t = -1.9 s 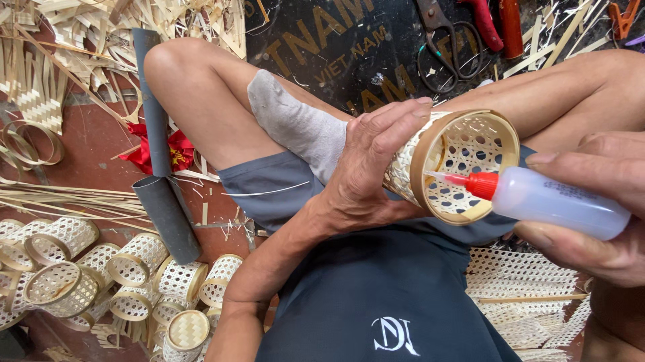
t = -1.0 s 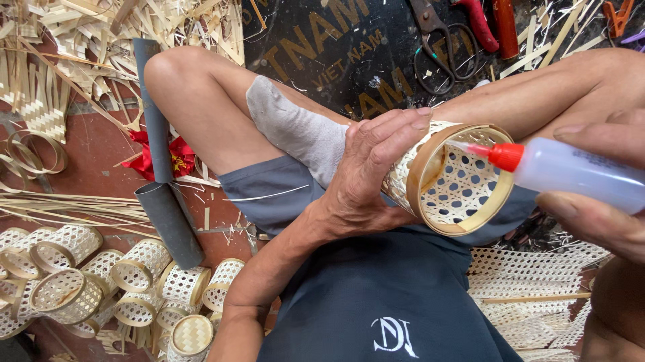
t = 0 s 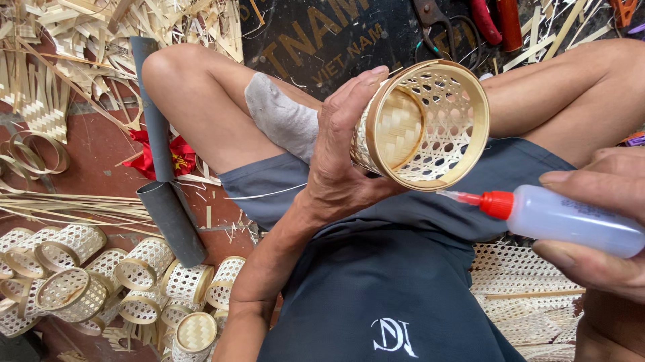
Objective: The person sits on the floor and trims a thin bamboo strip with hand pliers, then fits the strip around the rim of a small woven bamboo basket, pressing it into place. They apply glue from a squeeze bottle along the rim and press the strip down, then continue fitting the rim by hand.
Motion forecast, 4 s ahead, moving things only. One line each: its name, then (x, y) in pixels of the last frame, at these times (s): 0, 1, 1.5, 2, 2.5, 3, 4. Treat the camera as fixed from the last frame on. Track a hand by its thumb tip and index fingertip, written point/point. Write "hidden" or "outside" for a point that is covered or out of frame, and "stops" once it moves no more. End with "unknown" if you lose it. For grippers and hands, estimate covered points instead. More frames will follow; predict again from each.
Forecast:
small woven bamboo basket with base: (421, 127) (430, 136) (431, 196) (411, 212) (437, 187) (437, 189) (422, 181)
glue squeeze bottle with red nozzle: (566, 218) (558, 219) (457, 194) (462, 189) (466, 185) (451, 176) (430, 193)
left hand: (426, 175)/(373, 82) (429, 185)/(386, 94) (432, 216)/(420, 135) (434, 243)/(423, 155) (423, 213)/(407, 139) (426, 217)/(415, 144) (416, 188)/(388, 145)
right hand: (567, 241)/(559, 181) (550, 244)/(548, 186) (486, 225)/(488, 179) (459, 233)/(469, 208) (489, 221)/(478, 166) (484, 208)/(475, 170) (441, 221)/(432, 187)

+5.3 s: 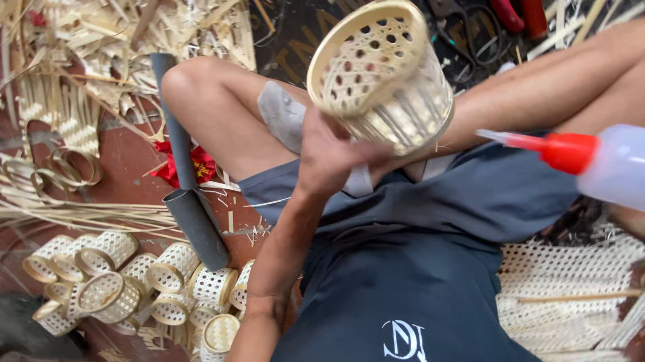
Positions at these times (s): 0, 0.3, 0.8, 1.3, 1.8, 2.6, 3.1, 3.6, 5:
small woven bamboo basket with base: (383, 78) (409, 67) (448, 96) (388, 99) (415, 115) (393, 91) (373, 102) (381, 82) (354, 25)
glue squeeze bottle with red nozzle: (610, 164) (559, 137) (470, 152) (548, 123) (471, 123) (482, 168) (493, 143) hidden hidden
left hand: (391, 145)/(369, 69) (336, 86)/(414, 66) (367, 109)/(450, 110) (329, 128)/(399, 93) (343, 126)/(430, 102) (321, 129)/(401, 96) (329, 137)/(383, 95) (339, 111)/(396, 83) (393, 54)/(332, 0)
right hand: (541, 227)/(532, 175) (529, 167)/(538, 122) (457, 166)/(470, 116) (516, 159)/(546, 111) (460, 127)/(475, 89) (473, 179)/(463, 143) (496, 156)/(522, 123) outside outside

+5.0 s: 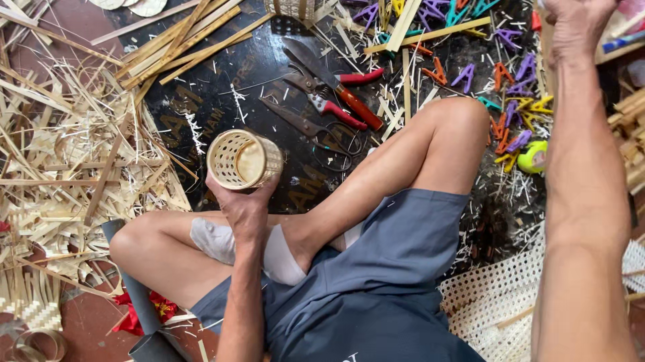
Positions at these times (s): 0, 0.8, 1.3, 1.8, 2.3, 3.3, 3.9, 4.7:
small woven bamboo basket with base: (245, 160) (253, 110) (259, 113) (251, 122) (254, 117) (257, 129) (264, 146) (261, 160)
left hand: (276, 170)/(221, 153) (229, 145)/(223, 134) (232, 127)/(234, 122) (241, 149)/(215, 122) (270, 143)/(223, 98) (237, 128)/(224, 112) (260, 126)/(249, 119) (245, 149)/(241, 147)
right hand: (551, 11)/(568, 2) (290, 243)/(282, 242) (345, 114)/(339, 105) (295, 135)/(293, 107) (280, 137)/(250, 88) (297, 122)/(292, 121) (282, 148)/(282, 134) (287, 150)/(284, 139)

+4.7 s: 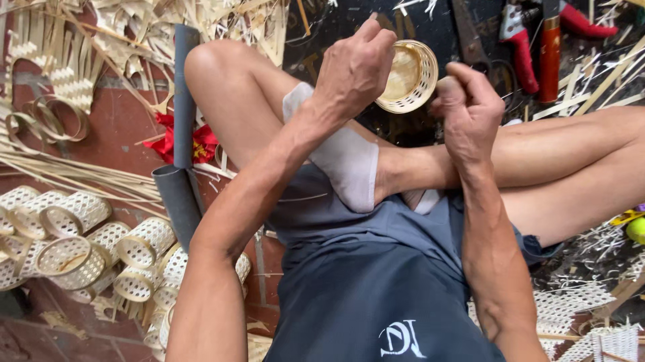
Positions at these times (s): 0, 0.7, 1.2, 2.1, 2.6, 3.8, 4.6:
small woven bamboo basket with base: (405, 76) (393, 101) (398, 115) (403, 107) (403, 91) (399, 116) (407, 117)
left hand: (393, 48)/(391, 43) (386, 77)/(378, 79) (372, 91)/(369, 77) (393, 93)/(388, 73) (385, 79)/(383, 51) (400, 86)/(390, 84) (398, 91)/(386, 90)
right hand: (439, 82)/(444, 65) (417, 73)/(421, 77) (447, 84)/(439, 86) (443, 100)/(439, 94) (448, 86)/(446, 72) (420, 92)/(421, 83) (436, 99)/(439, 85)

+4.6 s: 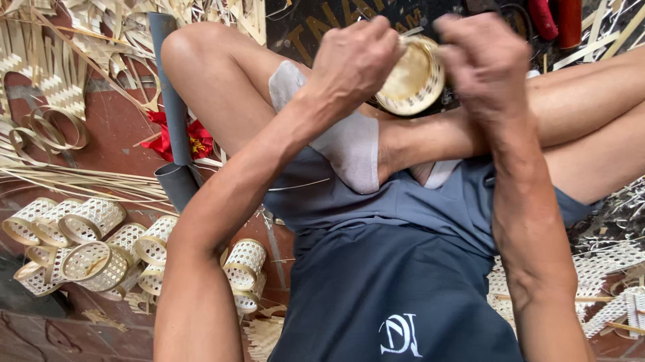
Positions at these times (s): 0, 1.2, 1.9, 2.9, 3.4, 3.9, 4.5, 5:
small woven bamboo basket with base: (411, 75) (406, 59) (410, 58) (307, 184) (316, 193) (266, 180) (252, 184) (140, 216)
left hand: (399, 47)/(386, 47) (366, 60)/(368, 63) (370, 50)/(383, 37) (345, 220)/(289, 136) (348, 241)/(304, 135) (259, 190)/(266, 126) (271, 196)/(238, 130) (167, 203)/(146, 208)
right hand: (444, 49)/(446, 32) (454, 51)/(452, 37) (454, 40)/(450, 36) (320, 78)/(322, 97) (308, 90)/(308, 110) (332, 116)/(330, 112) (320, 190)/(314, 178) (345, 60)/(337, 51)

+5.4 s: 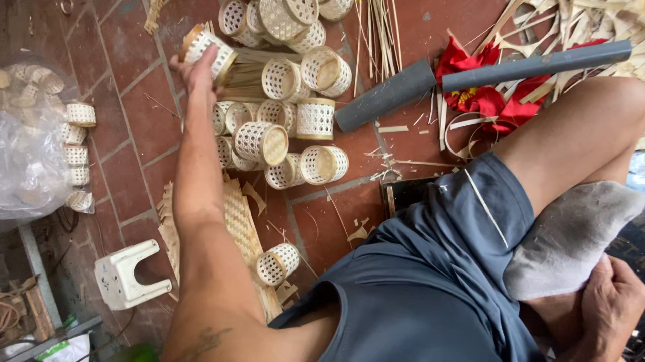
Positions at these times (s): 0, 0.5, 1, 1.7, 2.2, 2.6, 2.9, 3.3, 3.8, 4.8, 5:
small woven bamboo basket with base: (209, 52) (244, 72) stops
open-ended woven cane cylinder with bamboo bands: hidden hidden hidden outside (634, 267) (613, 295) (610, 300) (612, 305) (608, 307) outside (612, 339)
left hand: (219, 50)/(178, 55) (242, 66)/(231, 57) (326, 39)/(330, 32) (629, 222)/(635, 217) outside outside/(630, 277) (636, 289)/(633, 286) (634, 290)/(633, 284) (622, 292)/outside outside (605, 328)/outside
right hand: (602, 268)/(592, 264) (583, 280)/(578, 276) (594, 302)/(594, 299) outside outside (637, 324)/(638, 315) (634, 318)/(636, 309) outside (620, 317)/outside outside (603, 359)/outside

